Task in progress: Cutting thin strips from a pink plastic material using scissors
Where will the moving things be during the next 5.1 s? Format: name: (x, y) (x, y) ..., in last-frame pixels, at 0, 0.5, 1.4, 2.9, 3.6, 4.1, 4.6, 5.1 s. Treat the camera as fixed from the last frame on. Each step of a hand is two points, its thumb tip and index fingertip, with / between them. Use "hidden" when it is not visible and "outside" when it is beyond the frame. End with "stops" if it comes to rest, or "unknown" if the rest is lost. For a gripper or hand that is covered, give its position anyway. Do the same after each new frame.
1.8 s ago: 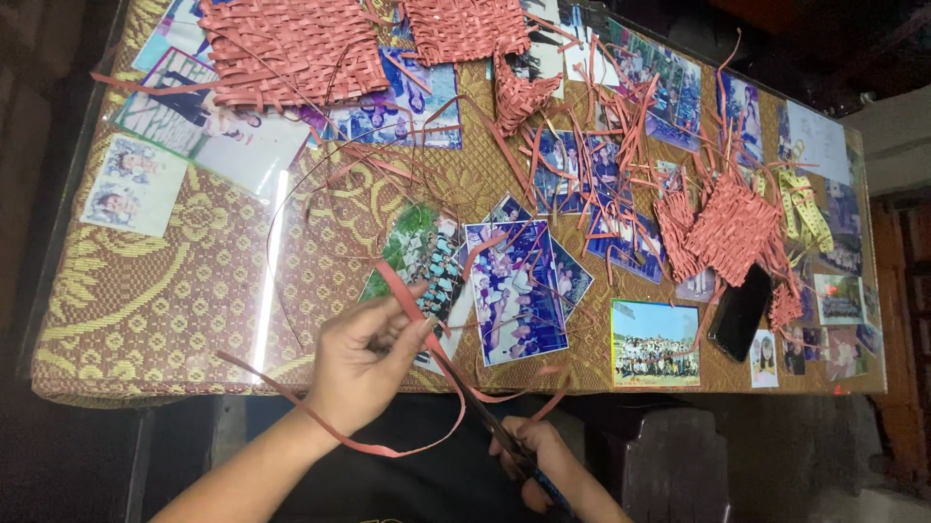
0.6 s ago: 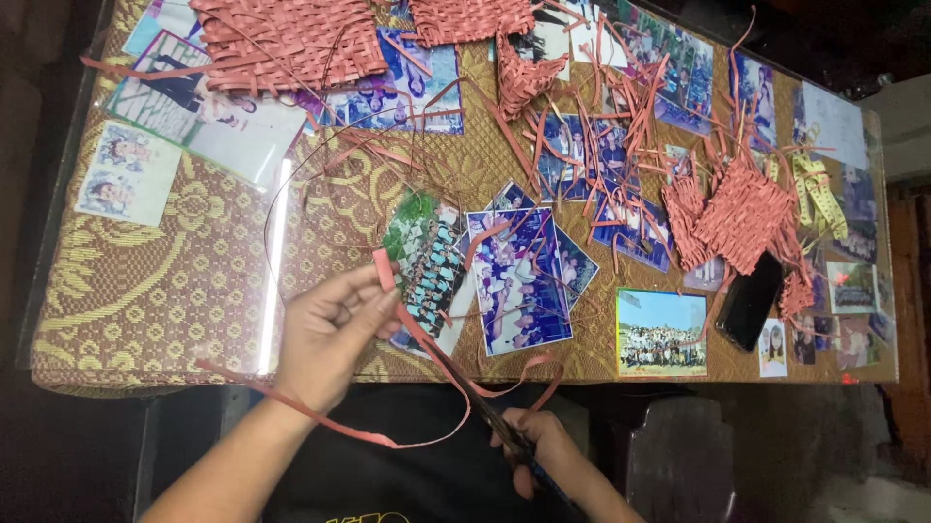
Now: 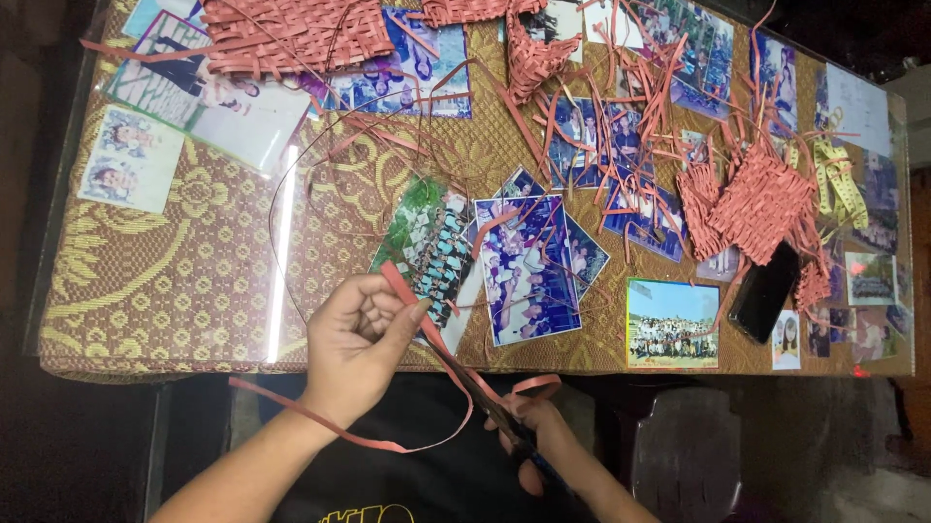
black-handled scissors: (509, 424) (507, 421) (508, 430) (512, 432) (531, 279) (514, 296) (511, 301) (506, 306)
thin pink plastic strip: (436, 340) (440, 339) (439, 360) (449, 360) (476, 148) (469, 204) (469, 211) (463, 212)
left hand: (423, 311)/(406, 292) (420, 309)/(404, 299) (409, 311)/(406, 294) (413, 328)/(404, 305) (472, 101)/(475, 82) (455, 135)/(454, 127) (449, 135)/(454, 138) (451, 151)/(454, 142)
right hand: (508, 401)/(490, 429) (513, 406)/(494, 420) (512, 435)/(507, 442) (518, 424)/(507, 439) (524, 289)/(516, 304) (507, 305)/(499, 318) (525, 350)/(501, 325) (527, 352)/(491, 329)

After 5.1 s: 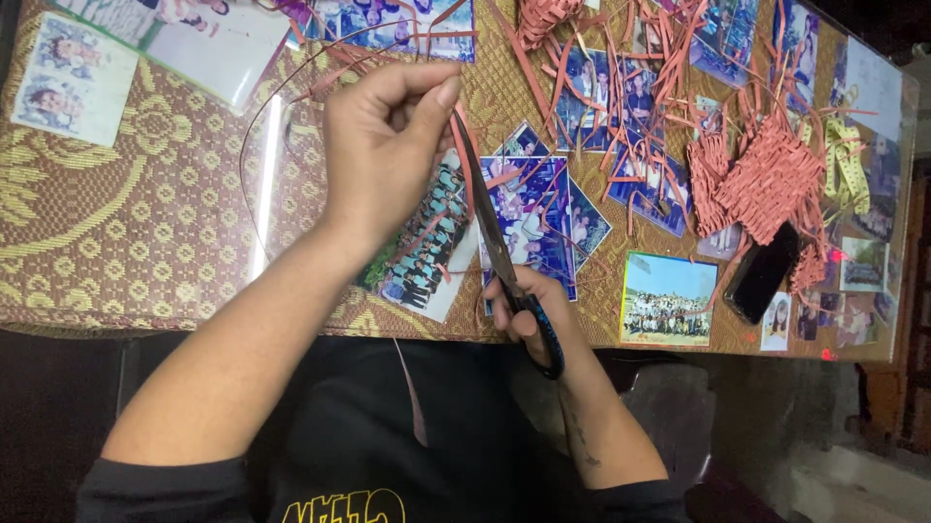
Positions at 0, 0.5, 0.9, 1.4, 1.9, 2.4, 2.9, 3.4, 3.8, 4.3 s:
black-handled scissors: (505, 272) (497, 275) (501, 272) (509, 277) (510, 275) (511, 277) (510, 276) (508, 283) (521, 285) (500, 291)
thin pink plastic strip: (465, 163) (457, 162) (466, 162) (474, 178) (478, 175) (390, 265) (377, 301) (390, 298) (404, 307) (387, 318)
left hand: (455, 88)/(459, 77) (436, 100)/(447, 80) (446, 103)/(457, 68) (460, 112)/(465, 83) (471, 117)/(467, 84) (472, 118)/(479, 83) (482, 133)/(492, 93) (487, 154)/(495, 116) (515, 162)/(525, 113) (486, 215)/(498, 176)
right hand: (527, 322)/(486, 296) (519, 321)/(476, 302) (533, 329)/(475, 309) (551, 338)/(485, 315) (546, 333)/(485, 312) (541, 338)/(487, 313) (549, 337)/(484, 312) (529, 333)/(487, 317) (550, 349)/(502, 316) (527, 342)/(478, 321)

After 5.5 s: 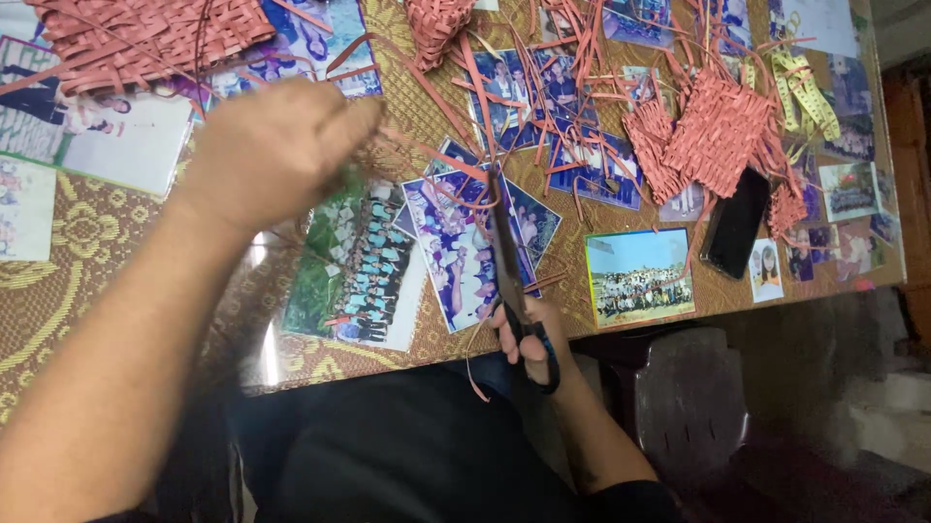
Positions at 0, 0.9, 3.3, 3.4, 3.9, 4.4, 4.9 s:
black-handled scissors: (512, 291) (563, 274) (554, 212) (544, 152) (463, 64) (603, 91) (545, 113)
thin pink plastic strip: (415, 145) (273, 112) hidden hidden hidden hidden (19, 205)
wide pink plastic strip: hidden hidden (404, 36) (436, 70) (330, 38) (531, 209) (203, 103)
left hand: (346, 119)/(364, 107) (187, 25)/outside outside/(261, 34) outside/(284, 84) (9, 45)/(110, 114) (90, 176)/(75, 137) (158, 142)/(159, 148)
right hand: (495, 312)/(490, 322) (594, 333)/(526, 309) (515, 239)/(519, 238) (466, 182)/(496, 149) (406, 92)/(434, 96) (517, 115)/(544, 111) (466, 146)/(494, 146)

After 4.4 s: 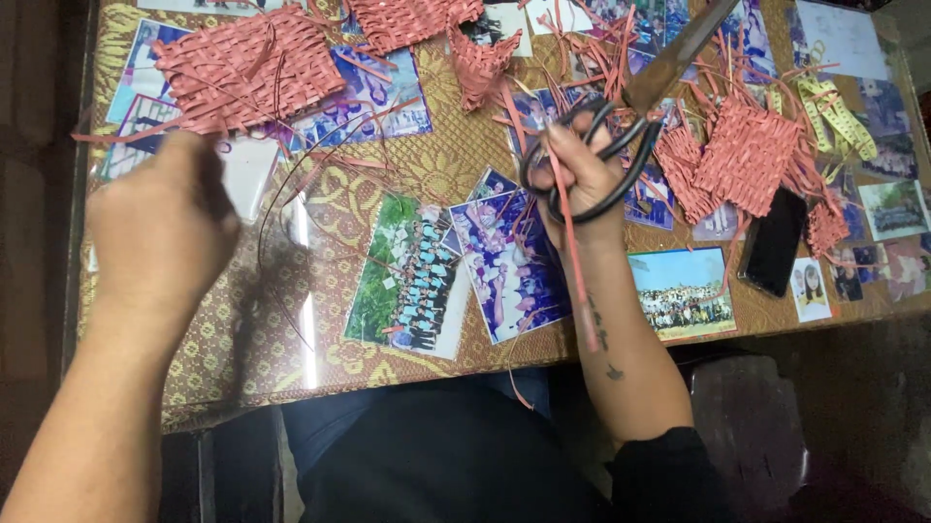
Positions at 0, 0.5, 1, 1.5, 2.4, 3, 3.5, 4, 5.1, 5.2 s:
black-handled scissors: (626, 113) (574, 137) (576, 194) (510, 323) (494, 333) (497, 331) (496, 333) (509, 336) stops
wide pink plastic strip: (564, 218) (294, 136) (318, 42) (357, 16) (459, 206) (472, 212) (471, 205) (465, 165) (429, 111) (420, 124)
left hand: (207, 194)/(201, 164) (258, 167)/(259, 172) (342, 182)/(351, 191) (366, 166)/(369, 167) (406, 212)/(403, 205) (426, 220)/(421, 215) (430, 225)/(424, 218) (428, 223)/(428, 212) (414, 192)/(408, 211) (415, 192)/(406, 215)
right hand: (550, 137)/(573, 133) (504, 167)/(529, 167) (530, 244)/(546, 222) (517, 374)/(500, 345) (518, 392)/(477, 343) (527, 389)/(478, 345) (522, 389)/(489, 355) (499, 376)/(500, 351) (526, 395)/(509, 366) (525, 395)/(508, 368)

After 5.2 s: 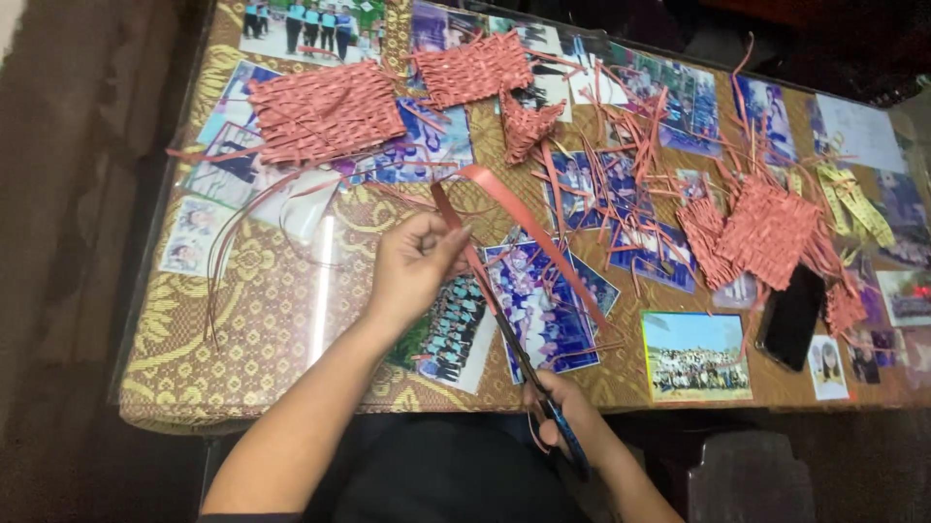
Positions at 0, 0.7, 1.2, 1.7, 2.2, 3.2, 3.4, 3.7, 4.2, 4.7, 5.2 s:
black-handled scissors: (529, 375) (532, 377) (531, 379) (531, 378) (532, 377) (501, 300) (498, 282) (486, 277) (472, 269) (490, 288) (477, 270)
wide pink plastic strip: (480, 174) (503, 176) (503, 206) (497, 198) (497, 193) (422, 72) (417, 92) (395, 83) (349, 72) (354, 111) (371, 106)
left hand: (466, 232)/(456, 251) (473, 234)/(461, 251) (475, 246)/(470, 262) (476, 247)/(469, 261) (475, 248)/(466, 262) (429, 167)/(425, 170) (425, 158)/(422, 166) (408, 152)/(407, 162) (385, 141)/(386, 154) (375, 140)/(374, 143) (380, 140)/(378, 148)
right hand: (547, 432)/(528, 406) (538, 428)/(530, 408) (544, 425)/(518, 403) (530, 421)/(522, 404) (521, 418)/(526, 404) (496, 335)/(500, 330) (491, 312)/(496, 312) (478, 309)/(486, 304) (458, 302)/(465, 292) (474, 300)/(474, 290) (475, 306)/(481, 298)

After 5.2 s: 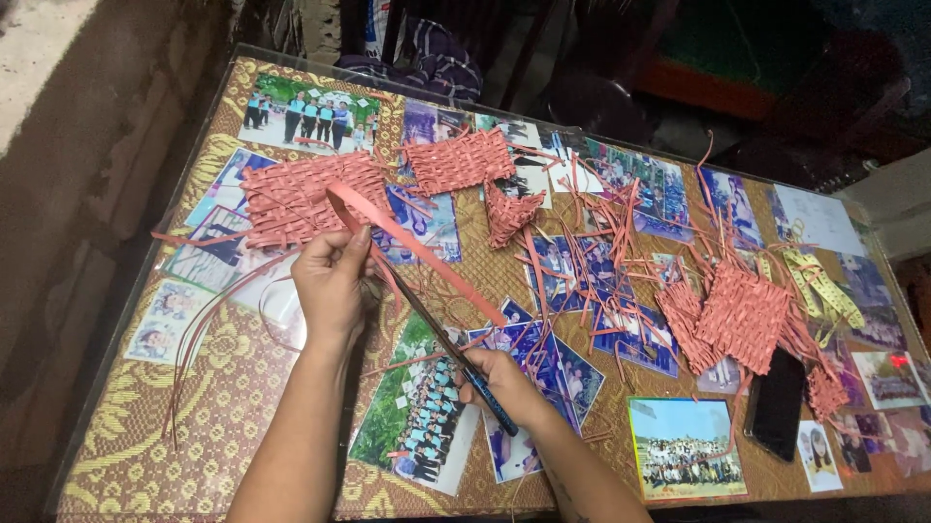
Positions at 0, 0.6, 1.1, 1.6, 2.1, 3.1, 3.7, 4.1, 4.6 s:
black-handled scissors: (457, 357) (467, 358) (490, 385) (469, 359) (466, 359) (467, 360) (471, 363) stops
wide pink plastic strip: (356, 200) (368, 199) (359, 219) (340, 222) (353, 237) (369, 222) (363, 204) (380, 219) (383, 223)
left hand: (363, 231)/(361, 239) (387, 242)/(382, 252) (388, 247)/(387, 251) (383, 245)/(384, 252) (361, 236)/(362, 247) (368, 241)/(364, 249) (365, 236)/(362, 244) (382, 243)/(378, 248) (390, 249)/(386, 257)
right hand: (453, 398)/(460, 386) (469, 406)/(462, 382) (476, 399)/(463, 385) (467, 394)/(468, 383) (468, 385)/(461, 375) (490, 409)/(462, 383) (465, 388)/(466, 385) (468, 384)/(464, 382) (483, 393)/(468, 382)

